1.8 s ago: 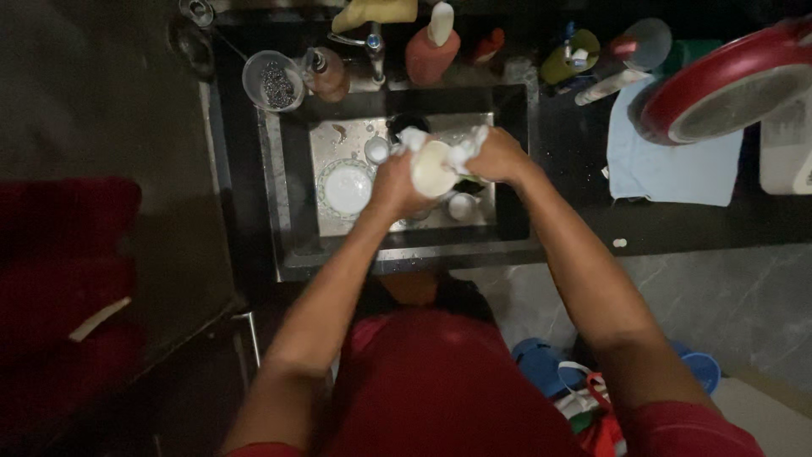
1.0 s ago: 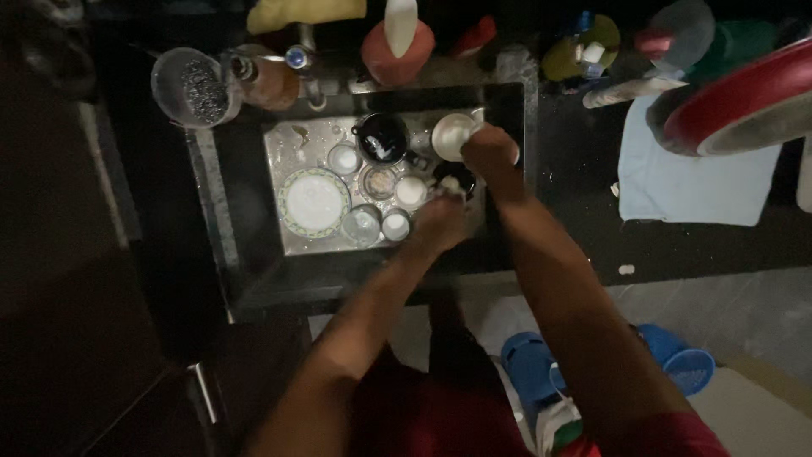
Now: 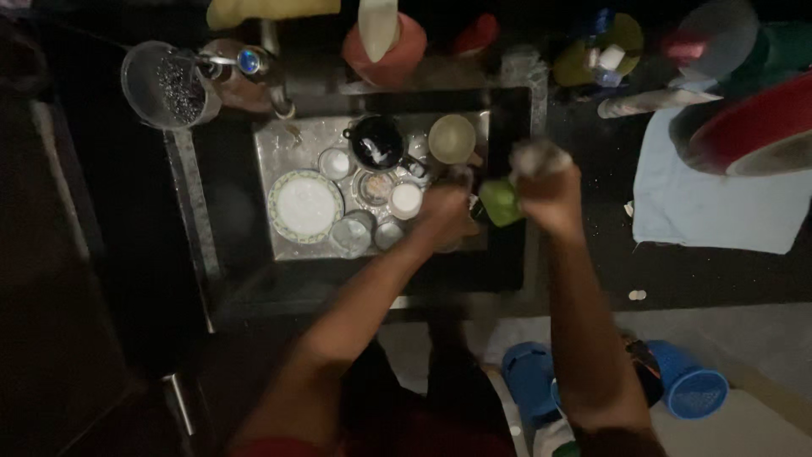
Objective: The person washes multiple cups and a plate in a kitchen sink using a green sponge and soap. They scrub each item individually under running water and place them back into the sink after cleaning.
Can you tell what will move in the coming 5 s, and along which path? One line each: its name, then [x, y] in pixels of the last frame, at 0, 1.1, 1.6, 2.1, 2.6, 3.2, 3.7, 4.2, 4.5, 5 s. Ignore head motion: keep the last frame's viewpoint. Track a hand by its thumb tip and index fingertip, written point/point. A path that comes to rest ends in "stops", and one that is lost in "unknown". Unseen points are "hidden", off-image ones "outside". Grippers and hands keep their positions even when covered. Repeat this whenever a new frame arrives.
green sponge: [501, 201] [462, 225] [458, 256] [446, 241] [431, 83] [434, 77] [392, 162] [278, 302] [222, 293] [208, 392]
flat black round lid: hidden [444, 196] [402, 223] [327, 206] [374, 126] [368, 136] [349, 228] [293, 285] [259, 288] [258, 366]
small black ribbed cup: [462, 184] [391, 149] [384, 158] [384, 158] hidden hidden hidden hidden hidden hidden
left hand: [472, 221]/[465, 180] [398, 177]/[375, 153] [383, 203]/[416, 200] [330, 222]/[330, 182] [352, 105]/[351, 70] [336, 106]/[354, 73] [308, 197]/[340, 160] [259, 238]/[294, 185] [137, 261]/[258, 196] [157, 314]/[264, 256]
right hand: [513, 175]/[513, 155] [446, 202]/[461, 189] [437, 216]/[434, 186] [434, 212]/[444, 166] [371, 14]/outside outside [401, 218]/[393, 175] [283, 326]/[257, 276] [251, 340]/[224, 307] [238, 434]/[194, 408]

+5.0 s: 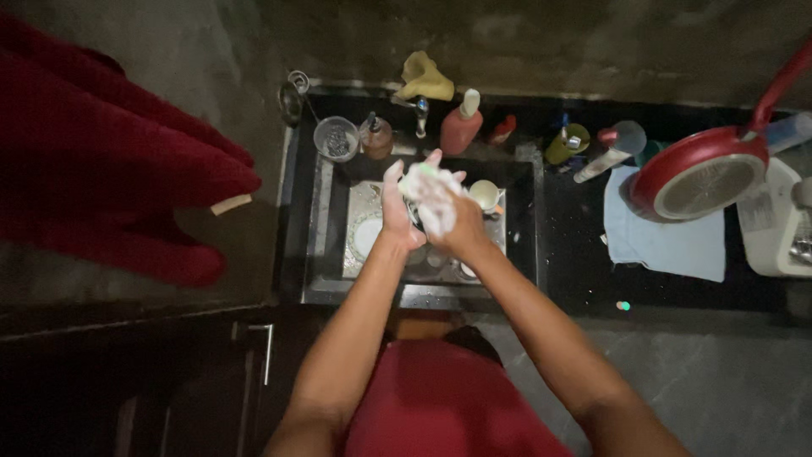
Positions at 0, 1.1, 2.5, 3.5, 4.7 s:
green sponge: [421, 180] [434, 193] [461, 165] [457, 168] [444, 162]
flat black round lid: [416, 211] [425, 216] [442, 183] [445, 183] [419, 169]
left hand: [396, 162]/[437, 151] [407, 172]/[451, 170] [428, 164]/[449, 152] [429, 170]/[443, 162] [413, 166]/[408, 147]
right hand: [422, 211]/[409, 192] [442, 203]/[433, 193] [448, 184]/[468, 160] [460, 198]/[454, 179] [440, 187]/[439, 170]

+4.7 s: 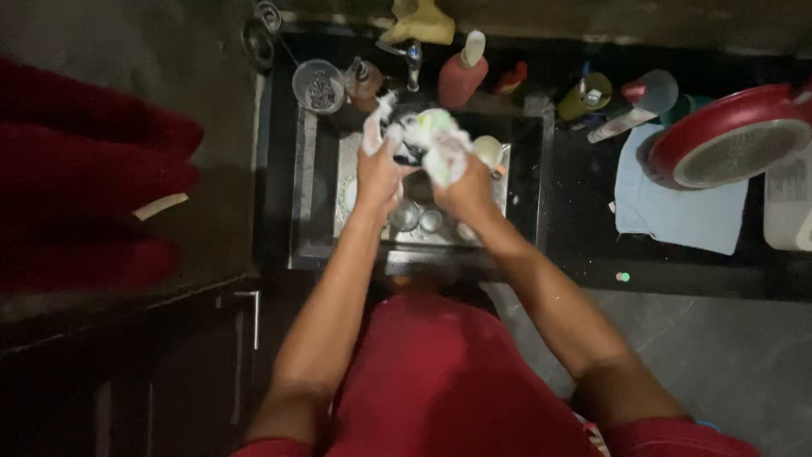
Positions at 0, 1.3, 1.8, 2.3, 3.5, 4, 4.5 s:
green sponge: [435, 128] [481, 184] [452, 168] [456, 192] [441, 119] [455, 147] [442, 122]
flat black round lid: [406, 137] [365, 177] [364, 189] [357, 197] stops
small black ribbed cup: hidden [444, 142] [434, 137] [420, 163] [422, 156] [409, 137] [413, 145]
left hand: [399, 132]/[394, 108] [362, 177]/[357, 172] [377, 202]/[364, 196] [416, 133]/[434, 137] [419, 145]/[430, 100] [384, 117]/[410, 104] [417, 133]/[419, 123]
right hand: [430, 159]/[429, 138] [482, 160]/[489, 153] [433, 141]/[450, 127] [458, 164]/[460, 137] [456, 147]/[447, 120] [472, 152]/[470, 133] [453, 157]/[448, 130]

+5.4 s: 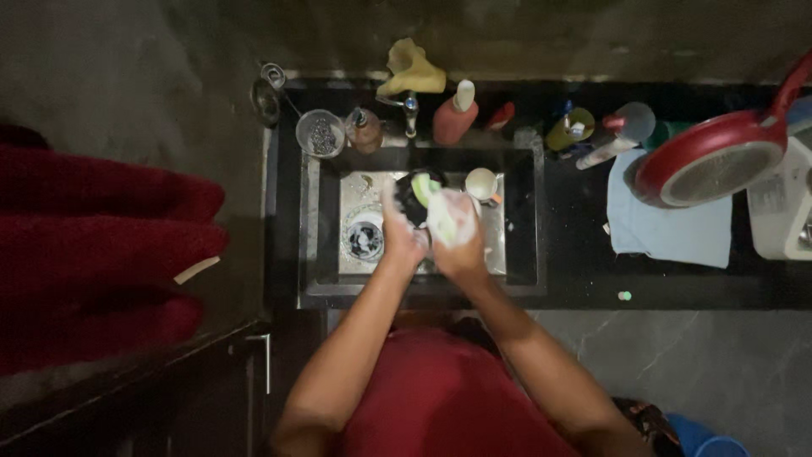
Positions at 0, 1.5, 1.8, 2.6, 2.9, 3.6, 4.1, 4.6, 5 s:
green sponge: [429, 194] [440, 224] [425, 223] [432, 218] [417, 218] [423, 211] [428, 214] [423, 193] [439, 213]
small black ribbed cup: [412, 201] [424, 201] [416, 194] [423, 202] [417, 190] [419, 195] [412, 208] [407, 209] [434, 233]
left hand: [390, 183]/[420, 179] [415, 185]/[421, 180] [398, 177]/[411, 176] [403, 182]/[426, 190] [399, 177]/[413, 173] [401, 168]/[425, 191] [414, 182]/[425, 188] [394, 182]/[412, 174] [422, 221]/[426, 204]
right hand: [434, 218]/[432, 199] [439, 215]/[429, 207] [419, 229]/[412, 222] [427, 225]/[421, 219] [415, 228]/[411, 221] [418, 225]/[413, 217] [427, 234]/[423, 228] [411, 212]/[419, 179] [429, 232]/[429, 205]

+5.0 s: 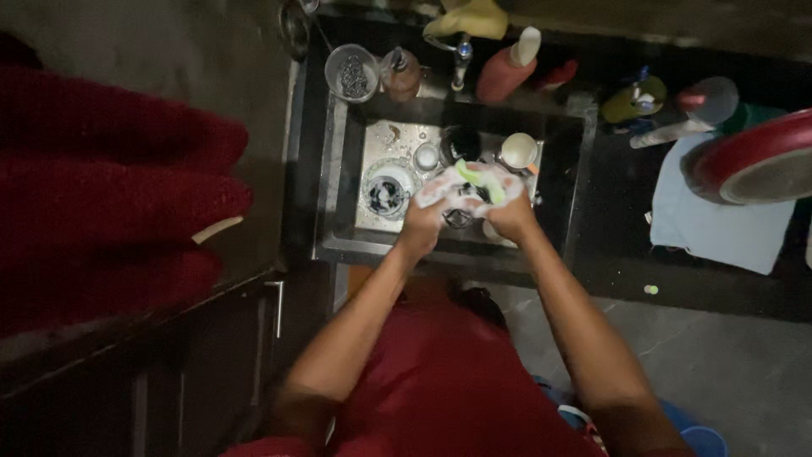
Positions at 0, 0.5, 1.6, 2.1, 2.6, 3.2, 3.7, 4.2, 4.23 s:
green sponge: [477, 182] [504, 191] [451, 178] [451, 179] [498, 188] [467, 157] [499, 146] [529, 152] [518, 160]
small black ribbed cup: [464, 199] [386, 185] stops
wide black cup with handle: [461, 145] [461, 145] [460, 143] [447, 148] [443, 157] [442, 153] [456, 160] stops
left hand: [457, 188]/[464, 170] [402, 187]/[387, 168] [443, 168]/[433, 156] [437, 160]/[428, 155] [457, 159]/[451, 144] [413, 134]/[444, 128] [450, 146]/[453, 137] [445, 140]/[459, 130] [445, 141]/[460, 131]
right hand: [463, 201]/[468, 171] [505, 166]/[507, 158] [439, 150]/[449, 139] [441, 146]/[448, 136] [527, 171]/[511, 157] [439, 181]/[484, 121] [471, 150]/[498, 138] [516, 162]/[530, 135] [511, 168]/[528, 139]

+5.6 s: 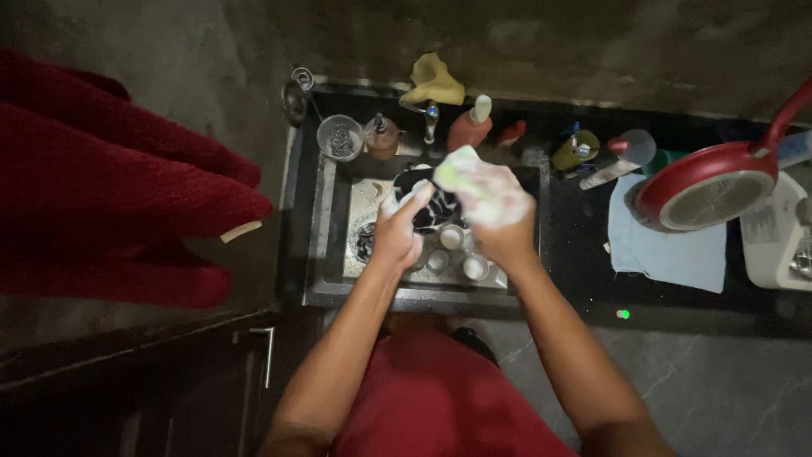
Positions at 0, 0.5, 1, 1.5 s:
green sponge: [462, 174] [452, 178] [445, 185] [458, 184]
wide black cup with handle: [425, 198] [423, 191] [429, 201] [421, 180]
left hand: [423, 188]/[427, 173] [444, 216]/[440, 215] [422, 218]/[425, 216] [392, 156]/[392, 149]
right hand: [464, 199]/[458, 183] [451, 198]/[440, 177] [459, 202]/[451, 186] [439, 195]/[448, 167]

